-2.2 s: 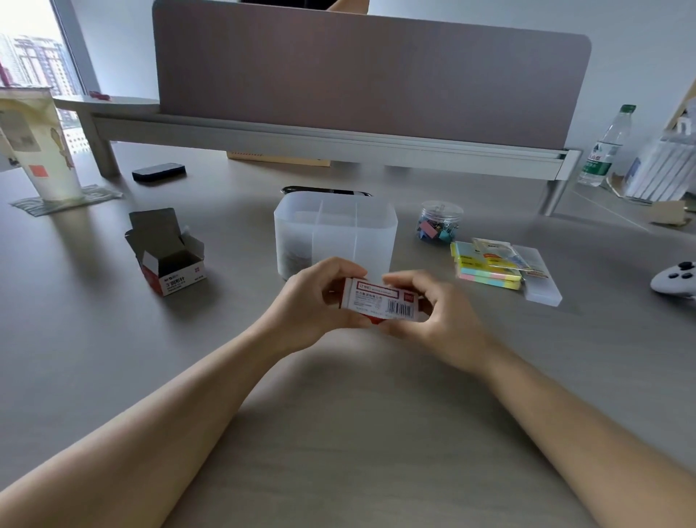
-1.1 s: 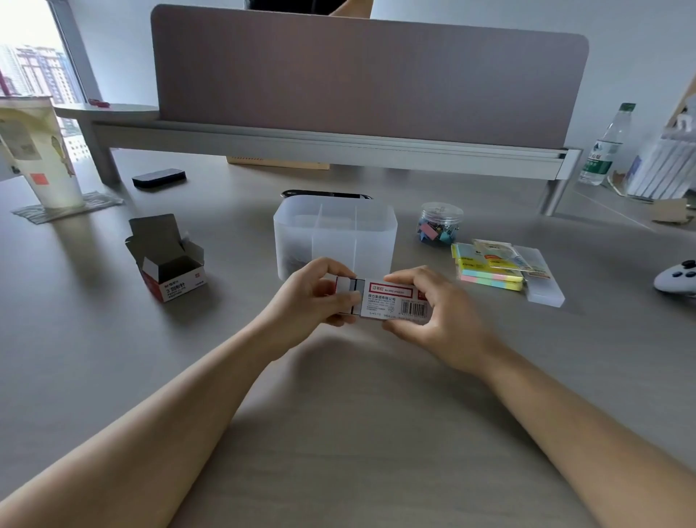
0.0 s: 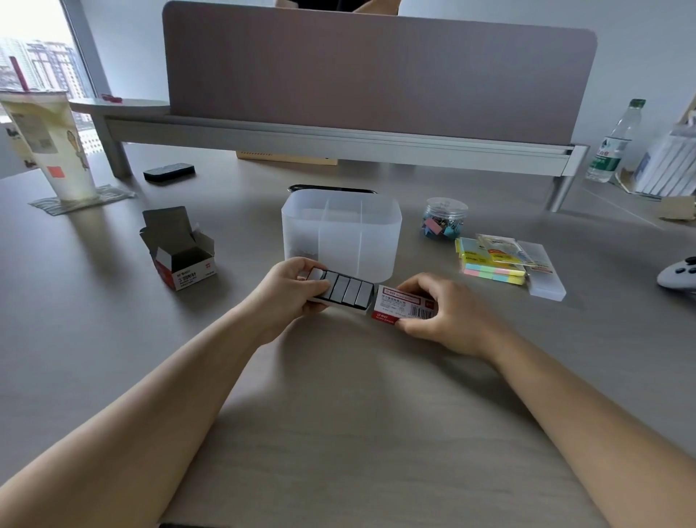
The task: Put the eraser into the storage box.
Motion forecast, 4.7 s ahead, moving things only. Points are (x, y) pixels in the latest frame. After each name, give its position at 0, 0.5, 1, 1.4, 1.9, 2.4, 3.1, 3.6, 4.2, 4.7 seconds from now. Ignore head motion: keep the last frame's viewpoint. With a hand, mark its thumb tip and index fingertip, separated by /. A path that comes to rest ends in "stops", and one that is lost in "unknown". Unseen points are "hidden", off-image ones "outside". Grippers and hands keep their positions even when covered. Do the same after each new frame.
gray cardboard inner tray: (341, 291) (345, 292) (345, 300) (314, 285) (330, 272) (318, 188) (333, 202) (337, 203) (338, 202) (342, 200)
silver staple strips: (343, 290) (347, 292) (346, 300) (313, 285) (330, 271) (317, 187) (333, 202) (337, 205) stops
left hand: (329, 279)/(333, 267) (341, 278)/(340, 264) (351, 316)/(345, 285) (318, 304)/(315, 273) (335, 295)/(335, 259) (327, 188)/(306, 152) (340, 202)/(323, 173) (340, 208)/(332, 178) (334, 204)/(332, 180) (332, 201)/(336, 175)
right hand: (392, 317)/(390, 284) (387, 317)/(380, 283) (395, 317)/(382, 286) (386, 317)/(377, 281) (349, 259)/(349, 248) (335, 192)/(338, 182) (345, 215)/(343, 198) (345, 208)/(344, 200) (351, 220)/(344, 200) (352, 214)/(348, 193)

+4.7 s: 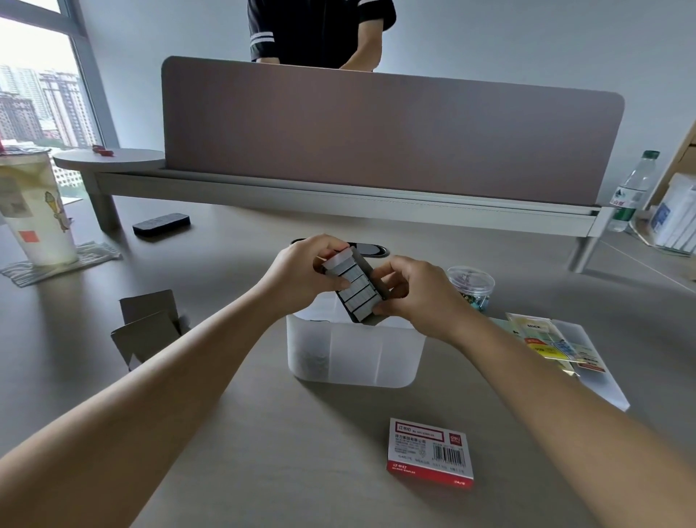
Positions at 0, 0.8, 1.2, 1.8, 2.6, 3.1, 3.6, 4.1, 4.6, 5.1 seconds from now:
red and white staple box sleeve: (431, 452) (431, 452) (431, 452) (431, 452) (431, 452) (431, 452) (431, 452) (431, 452) (431, 452) (331, 444)
gray cardboard inner tray: (357, 285) (352, 283) (351, 285) (354, 285) (357, 276) (353, 276) (352, 273) (343, 267) (340, 380) (211, 421)
silver staple strips: (356, 291) (350, 289) (348, 291) (355, 296) (363, 296) (361, 295) (352, 365) stops
left hand: (344, 284)/(349, 253) (336, 281)/(345, 248) (343, 292)/(348, 253) (341, 275)/(351, 252) (336, 274)/(351, 234) (337, 278)/(345, 235) (335, 275)/(345, 229) (339, 292)/(329, 218) (333, 423)/(318, 371) (208, 471)/(166, 428)
right hand: (369, 305)/(364, 278) (356, 312)/(346, 256) (355, 308)/(345, 263) (359, 294)/(351, 261) (376, 276)/(356, 242) (372, 274)/(352, 237) (373, 272)/(349, 230) (366, 261)/(348, 245) (404, 383)/(395, 364) (332, 471)/(324, 431)

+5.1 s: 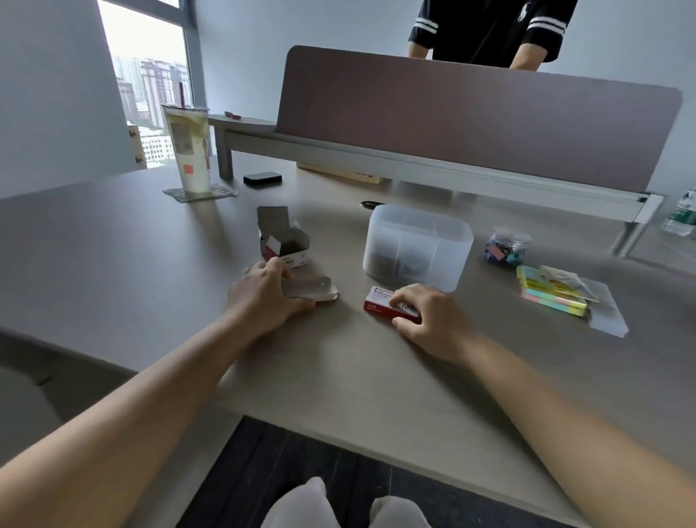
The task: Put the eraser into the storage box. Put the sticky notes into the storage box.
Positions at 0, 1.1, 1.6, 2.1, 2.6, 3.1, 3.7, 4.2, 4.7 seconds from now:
red and white staple box sleeve: (390, 305) (303, 255) stops
gray cardboard inner tray: (309, 288) (244, 258) stops
small clear packet with yellow header: (567, 283) (567, 283) (567, 283) (555, 283) (482, 287) (430, 294) (428, 288) (426, 283) (426, 275)
left hand: (316, 299)/(290, 275) (330, 290)/(326, 259) (496, 322)/(490, 293) (496, 317)/(489, 288) (471, 277)/(476, 278) (423, 280)/(420, 273) (420, 274)/(414, 266) (417, 270)/(412, 261) (415, 267)/(411, 258)
right hand: (391, 314)/(386, 297) (366, 301)/(363, 281) (549, 300)/(550, 275) (565, 291)/(547, 277) (501, 289)/(505, 261) (455, 285)/(447, 284) (450, 281)/(459, 285) (463, 287)/(464, 277) (459, 278)/(449, 275)

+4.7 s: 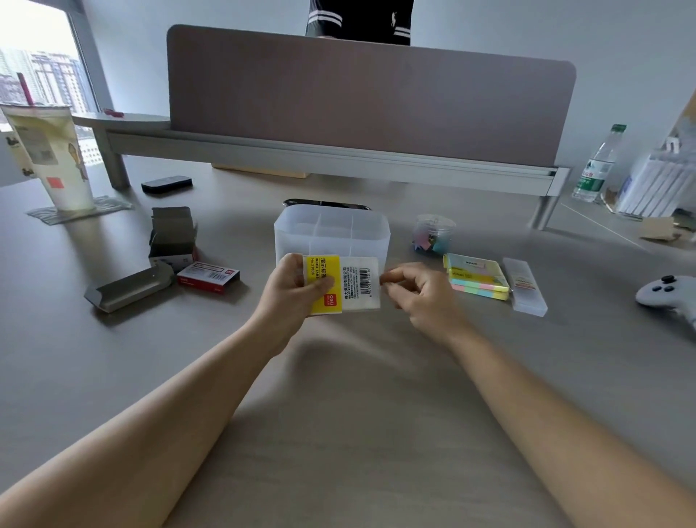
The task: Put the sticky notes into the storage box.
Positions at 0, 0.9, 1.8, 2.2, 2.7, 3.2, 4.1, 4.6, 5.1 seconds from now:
small clear packet with yellow header: (343, 284) (308, 281) (301, 280) (295, 275) (292, 269) (283, 277) (195, 293) (197, 287) (197, 287)
multicolored striped sticky tabs: hidden (352, 275) (402, 237) (384, 207) (375, 214) (363, 249) stops
left hand: (330, 276)/(322, 268) (294, 272)/(287, 261) (291, 270)/(286, 263) (287, 264)/(280, 251) (285, 261)/(278, 247) (276, 269)/(266, 248) (240, 328)/(210, 284) (323, 330)/(314, 278) (422, 332)/(404, 296)
right hand: (380, 282)/(369, 281) (375, 268)/(373, 275) (408, 238)/(422, 205) (399, 202)/(393, 165) (386, 205)/(372, 168) (354, 249)/(356, 219) (307, 328)/(307, 314) (378, 319)/(375, 302) (475, 287)/(472, 261)

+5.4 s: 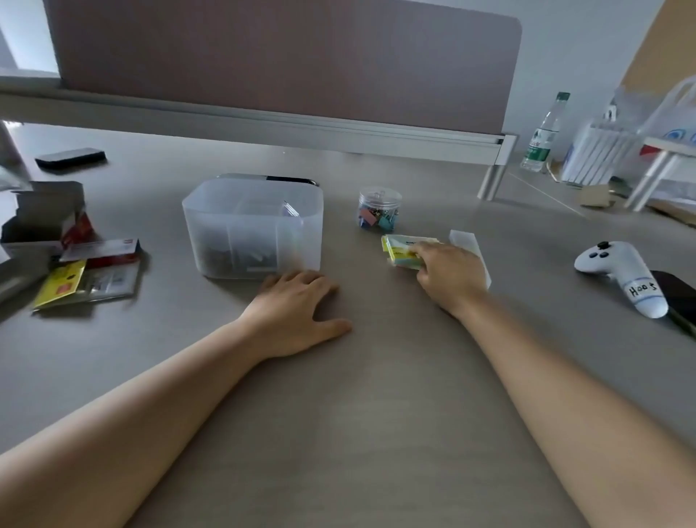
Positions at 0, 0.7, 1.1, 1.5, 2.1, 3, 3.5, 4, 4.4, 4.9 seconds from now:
large clear sticky note packet with yellow header: (408, 249) (315, 277) (295, 288) (287, 278) (290, 277) (233, 260) (155, 194) (169, 149) (188, 148) (177, 150)
left hand: (353, 316)/(343, 276) (302, 259)/(307, 263) (304, 262)/(305, 261) (290, 251)/(295, 253) (295, 255)/(292, 257) (239, 250)/(227, 221) (163, 190)/(144, 175) (168, 142)/(157, 124) (188, 143)/(177, 128) (180, 139)/(168, 130)
right hand: (425, 260)/(409, 238) (338, 258)/(344, 239) (330, 257)/(324, 252) (337, 251)/(332, 252) (328, 259)/(340, 251) (262, 222)/(268, 223) (191, 150)/(199, 155) (208, 119)/(209, 120) (220, 128)/(216, 133) (286, 95)/(281, 106)

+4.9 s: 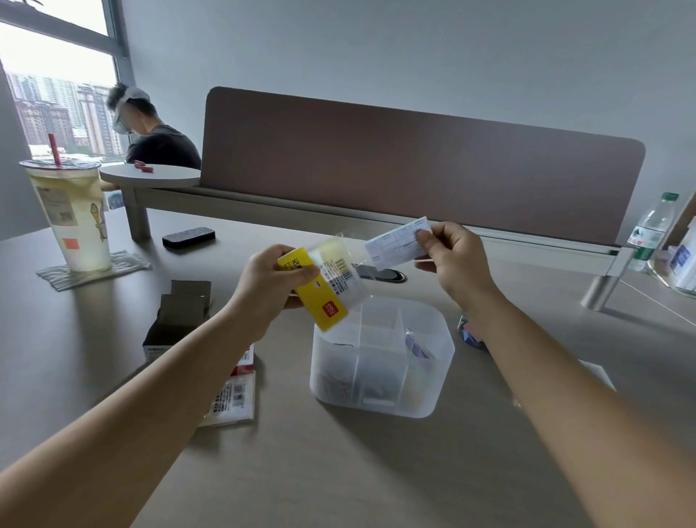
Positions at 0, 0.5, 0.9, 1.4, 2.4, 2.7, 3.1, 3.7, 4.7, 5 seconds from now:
large clear sticky note packet with yellow header: (323, 283) (305, 268) (312, 276) (325, 281) (339, 286) (335, 285) (322, 278) (320, 275) (207, 404) (214, 430)
small sticky note pad with white printed back: (397, 244) (385, 273) (378, 306) (384, 315) stops
small sticky note pad with pale lilac printed back: hidden hidden hidden hidden hidden (369, 275) (390, 251) (381, 313) (373, 330) (373, 330)
left hand: (318, 264)/(312, 258) (297, 253)/(292, 250) (305, 261)/(300, 257) (315, 270)/(309, 265) (329, 272)/(322, 258) (323, 274)/(317, 262) (308, 267)/(302, 259) (305, 264)/(299, 260) (180, 392)/(161, 364) (235, 427)/(208, 372)
right hand: (421, 226)/(414, 236) (393, 245)/(389, 256) (370, 295)/(372, 297) (372, 285)/(379, 273) (371, 277)/(374, 282) (369, 279)/(372, 284) (409, 235)/(412, 243) (372, 301)/(376, 297) (295, 466)/(297, 426) (297, 468)/(299, 432)

